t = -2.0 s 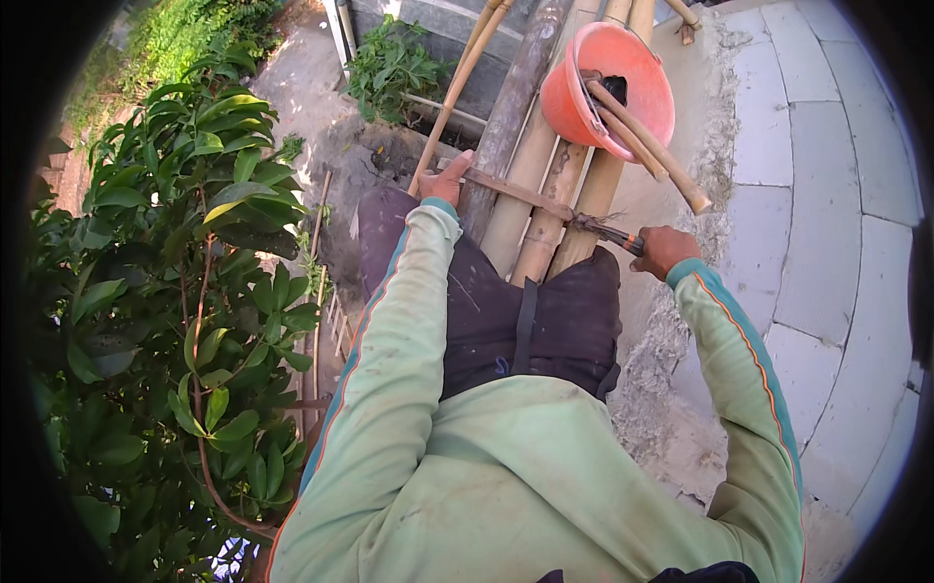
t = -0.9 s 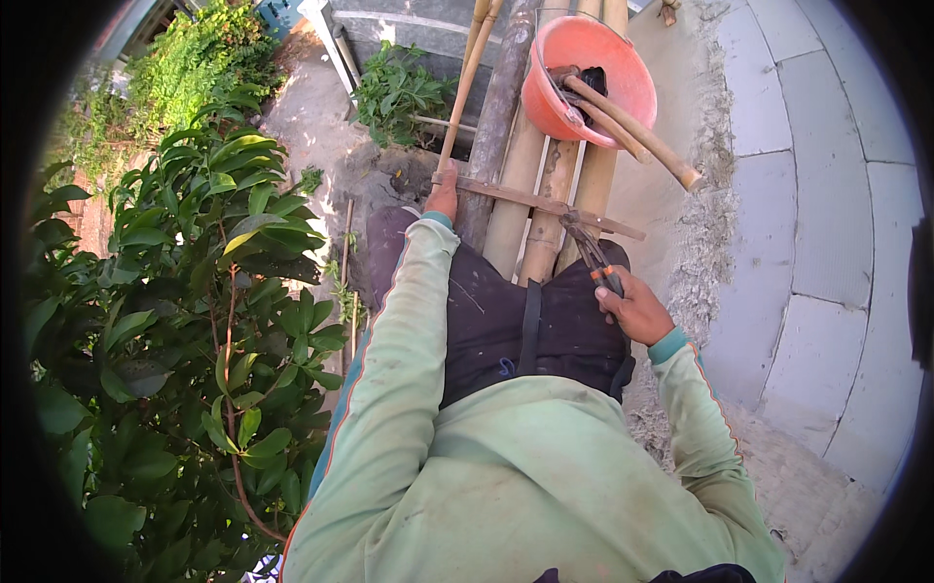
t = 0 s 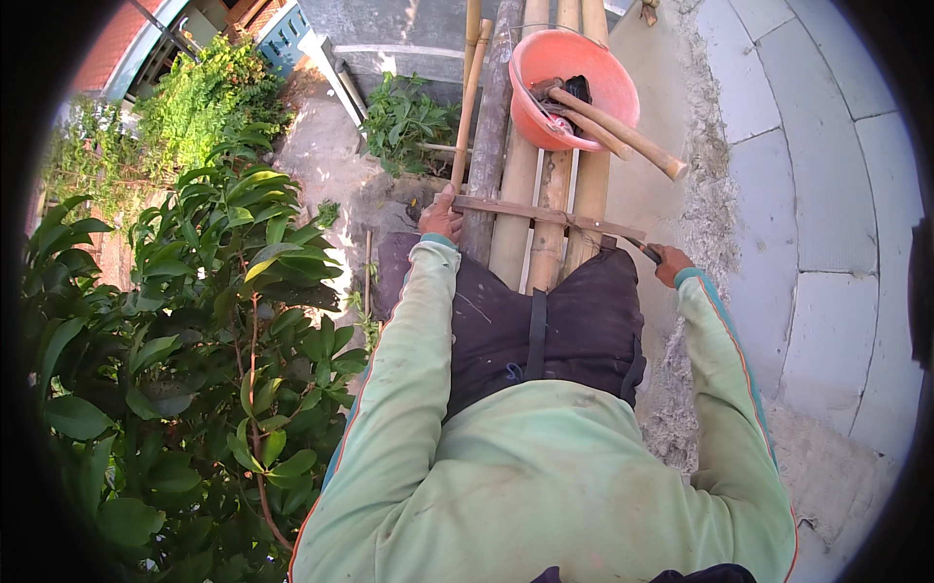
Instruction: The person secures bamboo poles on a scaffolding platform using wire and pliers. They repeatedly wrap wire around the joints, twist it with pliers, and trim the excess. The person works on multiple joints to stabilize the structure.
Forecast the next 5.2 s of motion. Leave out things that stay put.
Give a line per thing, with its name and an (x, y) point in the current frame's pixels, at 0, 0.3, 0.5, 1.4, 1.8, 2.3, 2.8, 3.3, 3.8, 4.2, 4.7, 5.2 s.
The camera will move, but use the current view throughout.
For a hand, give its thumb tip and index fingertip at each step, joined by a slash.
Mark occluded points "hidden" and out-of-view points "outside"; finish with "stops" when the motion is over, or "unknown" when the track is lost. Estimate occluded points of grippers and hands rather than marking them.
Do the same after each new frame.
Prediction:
metal pincer pliers: (645, 249) (671, 242) (582, 267) (522, 245) (520, 244) (519, 241) (507, 252) (523, 252) stops
thin strand of tie wire: hidden hidden hidden hidden hidden hidden hidden hidden (324, 395) (345, 311) (402, 159) (413, 359)
left hand: (449, 187)/(451, 201) (444, 191)/(444, 204) (451, 192)/(445, 204) (445, 507)/(423, 523) (428, 508)/(415, 521) (414, 516)/(421, 517) (420, 501)/(433, 497) (430, 504)/(441, 502) (421, 506)/(437, 503) (420, 521)/(428, 522) (449, 518)/(414, 532) (439, 521)/(417, 539)
right hand: (659, 267)/(648, 247) (662, 272)/(678, 248) (601, 300)/(611, 263) (542, 263)/(528, 221) (543, 260)/(529, 222) (545, 262)/(533, 224) (523, 257)/(503, 234) (383, 434)/(361, 449) (319, 365)/(319, 351) unknown

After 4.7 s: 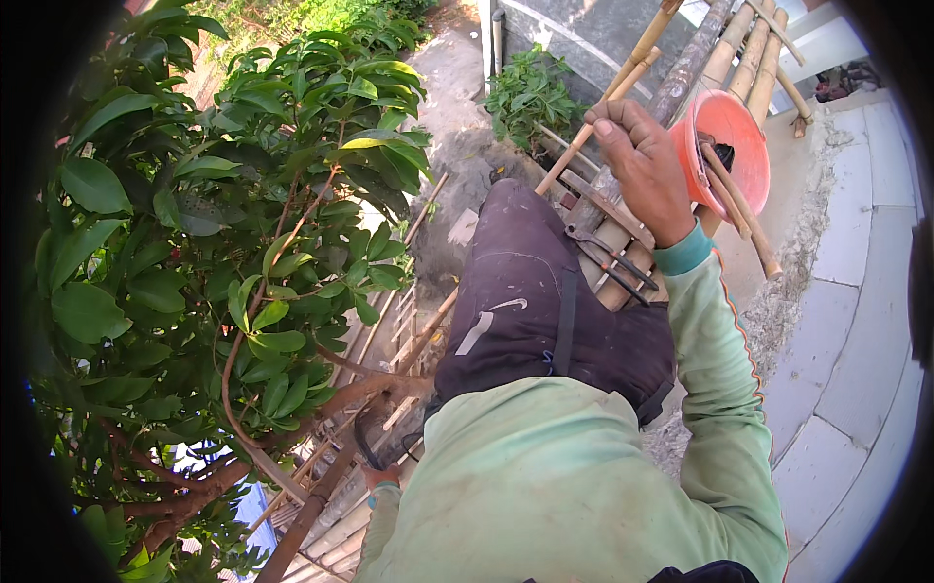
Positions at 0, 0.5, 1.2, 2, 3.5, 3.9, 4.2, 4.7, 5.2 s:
thin strand of tie wire: (587, 120) (479, 300) (465, 314) (456, 271) (547, 259) (533, 254) (359, 195) (437, 193) (416, 237)
left hand: (394, 466)/(354, 462) (383, 465)/(351, 471) (401, 297)/(412, 286) (376, 308)/(388, 307) (537, 281)/(541, 280) (520, 256)/(525, 252) outside (217, 107)/(217, 118) (209, 114)/(215, 123)
right hand: (600, 124)/(591, 118) (495, 307)/(491, 295) (494, 334)/(487, 318) (516, 260)/(506, 242) (576, 237)/(580, 222) (550, 261)/(544, 218) (471, 365)/(455, 325) (649, 260)/(614, 263) (558, 325)/(551, 324)

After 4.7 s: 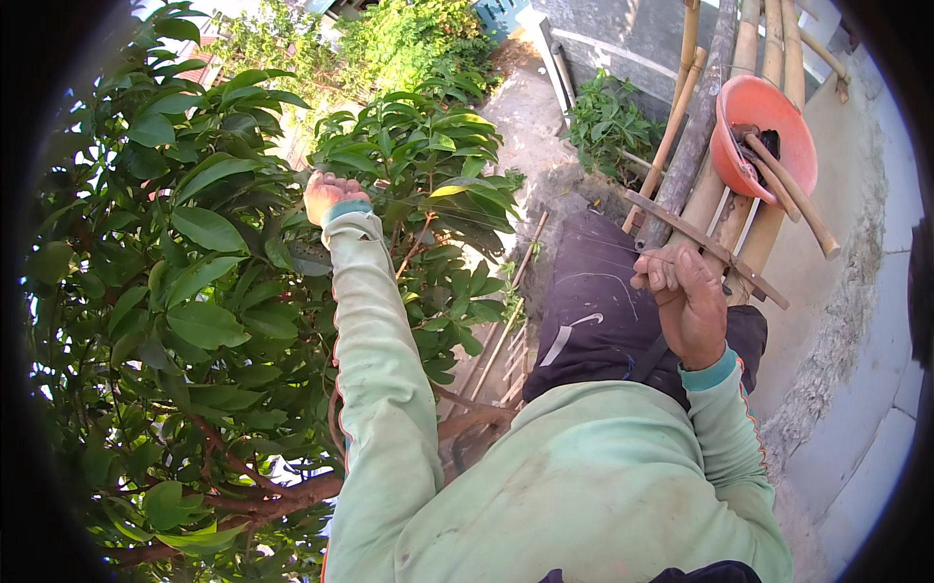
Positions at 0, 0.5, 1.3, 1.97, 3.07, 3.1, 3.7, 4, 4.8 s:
thin strand of tie wire: (504, 224) (494, 263) (599, 274) (683, 223) (639, 292) (639, 293) (658, 311) (651, 313) (668, 216)
left hand: (316, 170)/(318, 179) (312, 176)/(318, 183) (473, 188)/(476, 188) (650, 199)/(653, 196) (571, 278)/(573, 286) (569, 280)/(573, 284) (624, 318)/(626, 308) (613, 292)/(615, 282) (614, 228)/(603, 205)
right hand: (687, 256)/(656, 264) (627, 333)/(622, 333) (721, 346)/(718, 350) (710, 238)/(703, 227) (721, 263)/(714, 264) (718, 265)/(712, 265) (699, 319)/(698, 311) (687, 341)/(685, 332) (737, 240)/(738, 241)

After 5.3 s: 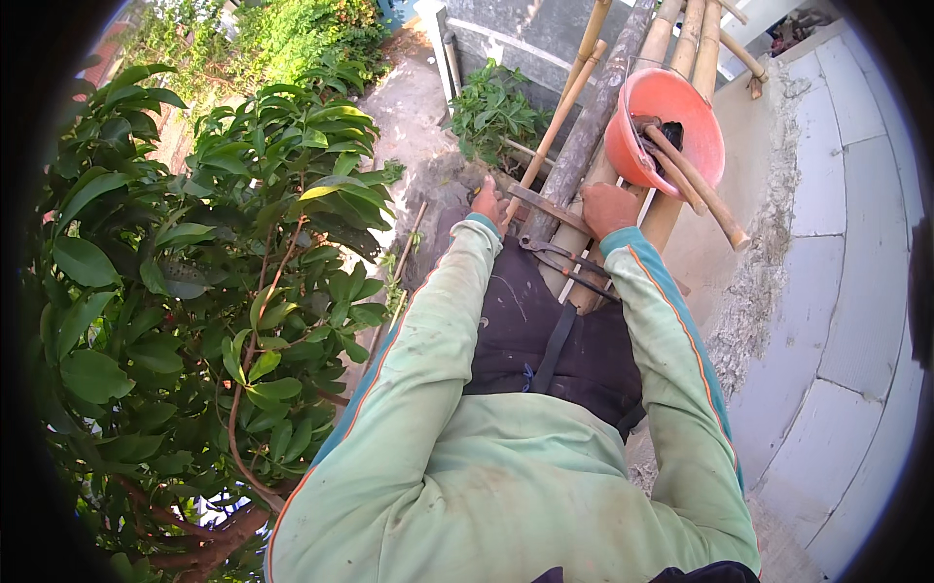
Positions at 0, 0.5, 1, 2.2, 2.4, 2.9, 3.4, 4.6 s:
bundle of dark tie wires: hidden hidden hidden (362, 491) (362, 491) (369, 489) (371, 486) (400, 439)
thin strand of tie wire: (537, 197) (579, 201) (541, 237) (602, 227) (626, 231) (576, 191) (566, 215) (378, 402)
left hand: (489, 178)/(503, 194) (484, 188)/(486, 188) (512, 205)/(526, 199) (330, 300)/(321, 279) (332, 433)/(326, 432) (382, 480)/(369, 487) (375, 481)/(371, 484) (430, 461)/(431, 454)
right hand: (593, 198)/(596, 201) (673, 219)/(671, 205) (607, 303)/(623, 273) (619, 230)/(610, 227) (628, 232)/(621, 229) (580, 193)/(573, 191) (567, 220)/(561, 220) (398, 414)/(393, 402)

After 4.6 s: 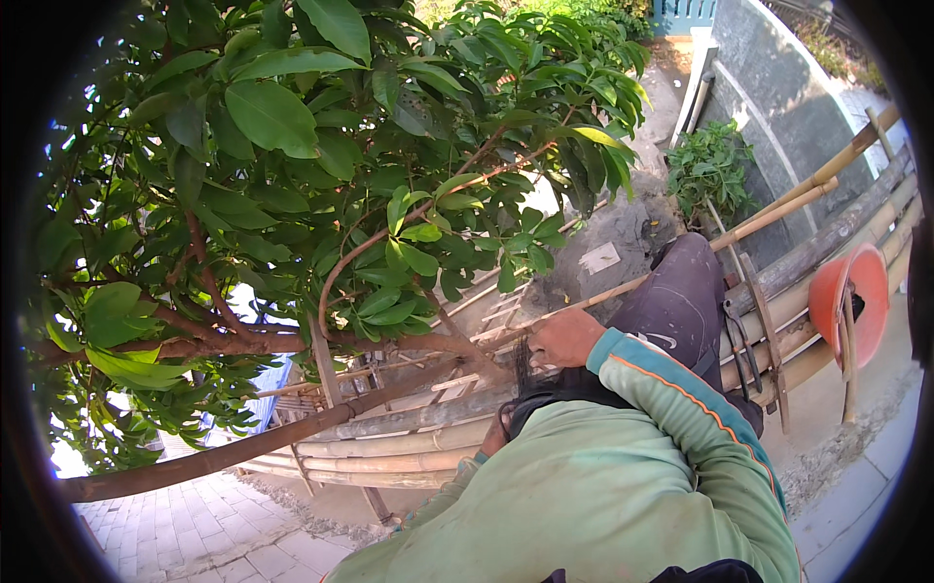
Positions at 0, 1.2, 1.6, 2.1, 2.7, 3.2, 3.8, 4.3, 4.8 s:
bundle of dark tie wires: (521, 382) (428, 423) (430, 416) (432, 420) (430, 432) (447, 416) (450, 414) (452, 405) hidden
thin strand of tie wire: (528, 338) (807, 106) (817, 188) (807, 209) (822, 235) (819, 239) (810, 263) (809, 267) (766, 291)
left hand: (510, 415)/(512, 409) (436, 433)/(431, 442) (436, 443)/(418, 434) (448, 450)/(430, 439) (446, 456)/(436, 456) (458, 415)/(442, 394) (452, 419)/(443, 395) (465, 419)/(441, 395) (544, 328)/(539, 299)
right hand: (539, 360)/(540, 348) (825, 116)/(815, 111) (830, 198)/(818, 190) (825, 229)/(814, 216) (833, 249)/(823, 230) (829, 257)/(818, 237) (820, 275)/(812, 263) (817, 278)/(808, 267) (780, 304)/(769, 293)

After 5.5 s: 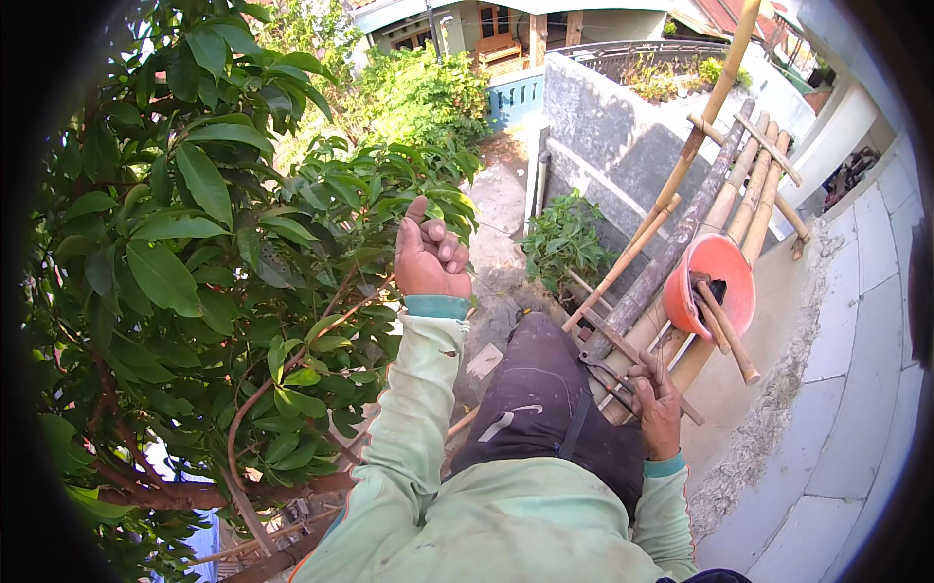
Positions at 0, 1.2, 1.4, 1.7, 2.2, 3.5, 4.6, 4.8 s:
thin strand of tie wire: (533, 277) (720, 128) (752, 151) (764, 222) (723, 223) (673, 275) (620, 242) (609, 235)
left hand: (399, 220)/(420, 200) (719, 95)/(709, 151) (761, 208)/(714, 225) (685, 333)/(656, 334) (726, 243)/(709, 218) (659, 247)/(638, 235) (572, 139)/(569, 140) (548, 124)/(546, 126)
right hand: (644, 376)/(644, 355) (760, 146)/(744, 133) (782, 100)/(761, 90) (824, 124)/(801, 122) (744, 215)/(720, 221) (675, 302)/(666, 302) (667, 337)/(652, 345) (663, 340)/(649, 348)

